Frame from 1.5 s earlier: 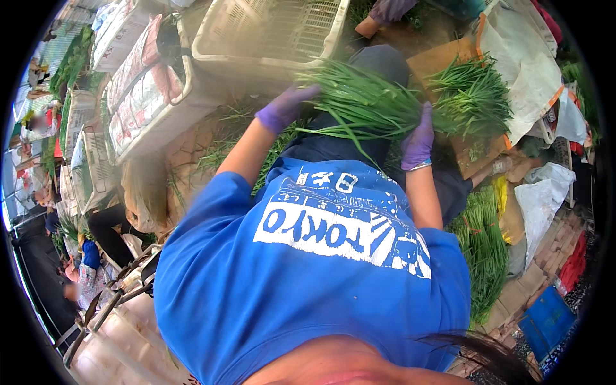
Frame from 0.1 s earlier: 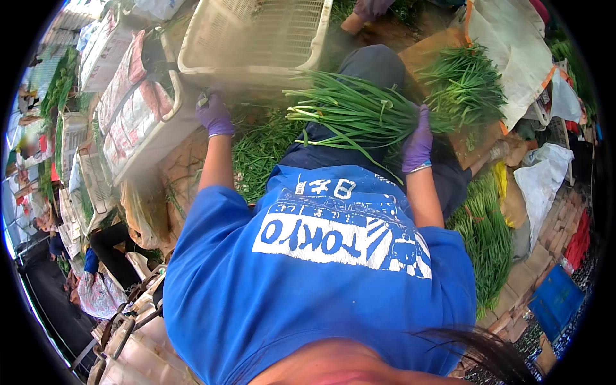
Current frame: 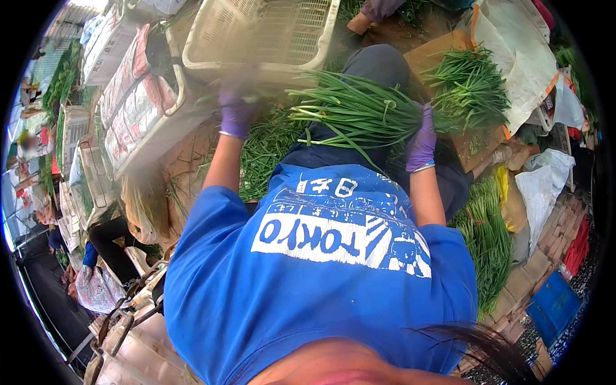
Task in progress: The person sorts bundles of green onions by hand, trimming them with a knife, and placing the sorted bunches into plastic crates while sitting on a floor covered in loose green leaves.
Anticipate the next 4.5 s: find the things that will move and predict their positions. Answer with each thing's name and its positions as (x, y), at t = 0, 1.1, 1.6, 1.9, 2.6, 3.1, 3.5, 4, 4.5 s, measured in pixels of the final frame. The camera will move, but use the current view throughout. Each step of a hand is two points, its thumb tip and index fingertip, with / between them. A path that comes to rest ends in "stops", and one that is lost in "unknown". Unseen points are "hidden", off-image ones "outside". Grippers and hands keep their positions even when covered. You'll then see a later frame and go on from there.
bunch of green onions: (368, 110) (363, 110) (366, 110) (358, 109) hidden hidden (364, 122) (360, 109) (364, 114)
left hand: (259, 83)/(259, 70) (301, 92)/(301, 89) (323, 102)/(324, 97) (316, 97)/(315, 94) unknown
right hand: (431, 107)/(414, 105) (417, 98)/(401, 97) (425, 102)/(411, 100) (418, 101)/(403, 98) (414, 80)/(392, 85) (408, 86)/(387, 90) (418, 104)/(402, 105) (428, 104)/(416, 90) (427, 130)/(430, 118)

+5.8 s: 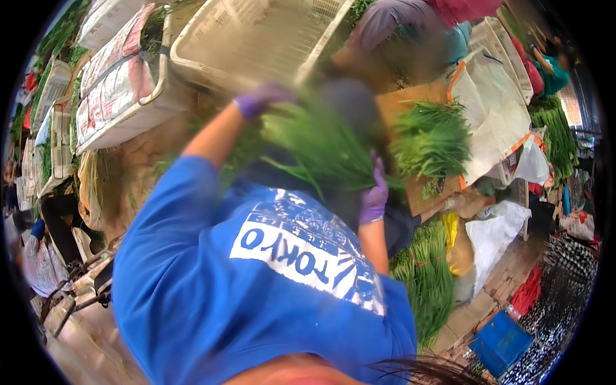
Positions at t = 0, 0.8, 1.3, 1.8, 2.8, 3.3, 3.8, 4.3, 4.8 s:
bunch of green onions: (327, 144) (324, 151) (325, 150) (327, 151) (327, 154) (320, 150) (327, 155) (316, 154) (322, 157)
left hand: (293, 100)/(300, 98) (269, 119)/(265, 117) (283, 133)/(296, 119) (287, 139)/(298, 130) (293, 125)/(298, 128) (238, 135)/(241, 106) (284, 162)/(299, 156) (239, 122)/(243, 102) (267, 118)/(276, 118)
right hand: (377, 171)/(380, 159) (378, 171)/(380, 164) (373, 167)/(375, 160) (378, 172)/(379, 167) (375, 175)/(376, 165) (372, 172)/(373, 162) (375, 176)/(376, 166) (374, 177)/(376, 167) (370, 176)/(370, 168)

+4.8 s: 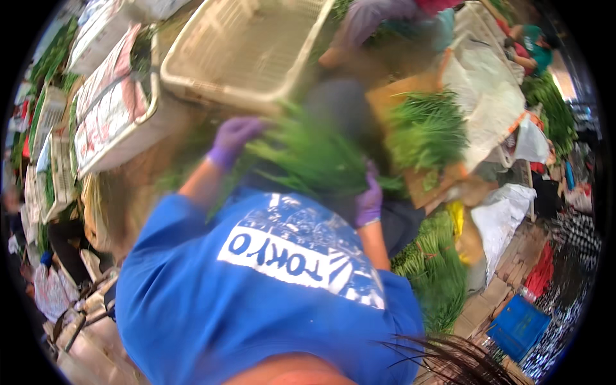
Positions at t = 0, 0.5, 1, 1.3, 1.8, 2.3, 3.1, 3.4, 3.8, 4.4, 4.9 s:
bunch of green onions: (318, 157) (367, 156) (351, 63) (339, 69) (356, 85) (352, 88) (343, 98) (334, 94) (339, 97) (342, 97) (342, 104)
left hand: (258, 124)/(268, 124) (358, 167)/(382, 106) (348, 13)/(363, 10) (333, 28)/(343, 11) (337, 44)/(347, 24) (345, 58)/(352, 33) (350, 78)/(353, 49) (309, 56)/(313, 20) (328, 58)/(332, 28) (334, 66)/(338, 41) (331, 65)/(332, 46)
right hand: (368, 171)/(368, 163) (394, 147)/(385, 136) (501, 142)/(497, 117) (374, 171)/(367, 152) (368, 162)/(362, 151) (363, 149)/(368, 142) (347, 156)/(347, 152) (366, 174)/(375, 168) (369, 155)/(365, 145) (364, 139)/(374, 124) (363, 161)/(366, 146)

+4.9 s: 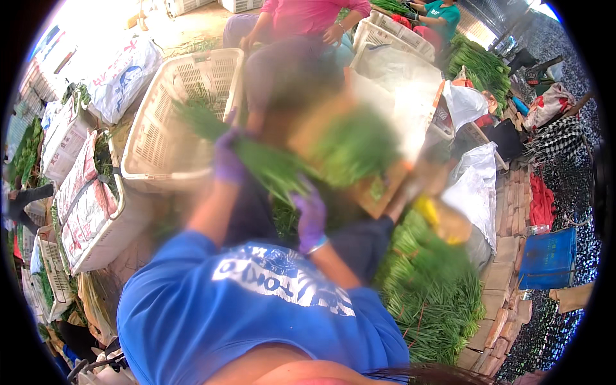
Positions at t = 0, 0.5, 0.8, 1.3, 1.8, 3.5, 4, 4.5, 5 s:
bunch of green onions: (260, 159) (241, 140) (258, 149) (255, 155) (254, 160) (239, 165) (243, 169) (248, 158) (248, 151)
left hand: (238, 130)/(236, 114) (204, 113)/(203, 90) (246, 118)/(233, 85) (240, 124)/(245, 98) (245, 129)/(244, 113) (219, 115)/(234, 86) (217, 123)/(234, 96) (219, 116)/(218, 96) (221, 118)/(221, 107)
right hand: (298, 199)/(295, 185) (374, 177)/(389, 163) (355, 165)/(366, 146) (303, 174)/(302, 158) (294, 183)/(297, 168) (280, 186)/(278, 178) (290, 183)/(291, 180) (307, 226)/(303, 210) (284, 204)/(279, 195)

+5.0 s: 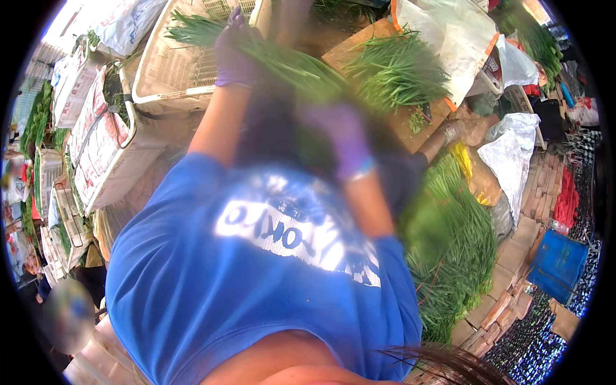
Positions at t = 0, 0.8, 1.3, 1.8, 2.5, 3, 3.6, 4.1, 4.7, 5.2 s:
bunch of green onions: (279, 63) (300, 66) (313, 80) (335, 73) (323, 80) (325, 66) (358, 70) (350, 75) (366, 87) (360, 86)
left hand: (250, 28)/(249, 17) (268, 32)/(270, 27) (306, 42)/(305, 28) (344, 63)/(356, 52) (337, 19)/(343, 13) outside (326, 128)/(334, 101) (350, 133)/(355, 119) (319, 116)/(328, 104) (316, 141)/(323, 137)
right hand: (316, 121)/(311, 111) (327, 108)/(320, 101) (358, 127)/(371, 98) (321, 128)/(323, 115) (322, 136)/(328, 128) (320, 128)/(325, 119) (339, 122)/(344, 112) (328, 127)/(340, 117) (331, 122)/(333, 115) (322, 130)/(322, 120)

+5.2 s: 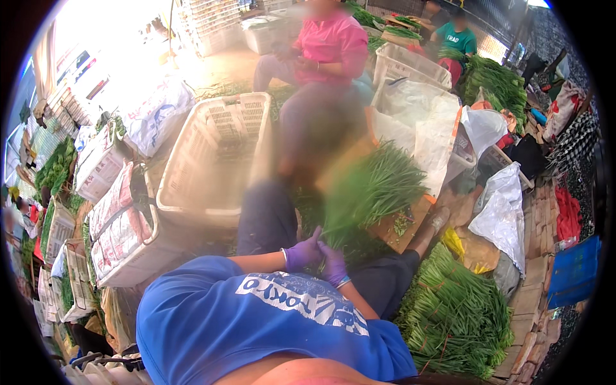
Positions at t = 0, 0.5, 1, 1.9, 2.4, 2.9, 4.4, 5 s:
bunch of green onions: (348, 204) (347, 208) (360, 212) (466, 225) (446, 210) (231, 196) (426, 163) (396, 194)
left hand: (316, 256)/(322, 252) (314, 267)/(317, 257) (320, 238)/(327, 235) (371, 202)/(379, 191) (371, 216)/(377, 208) (252, 220)/(259, 183) (334, 176)/(329, 164) (354, 200)/(353, 201)
right hand: (319, 247)/(318, 238) (317, 248)/(318, 240) (325, 244)/(327, 240) (426, 230)/(440, 211) (398, 220)/(416, 206) (262, 258)/(257, 244) (405, 186)/(407, 186) (383, 213)/(388, 222)

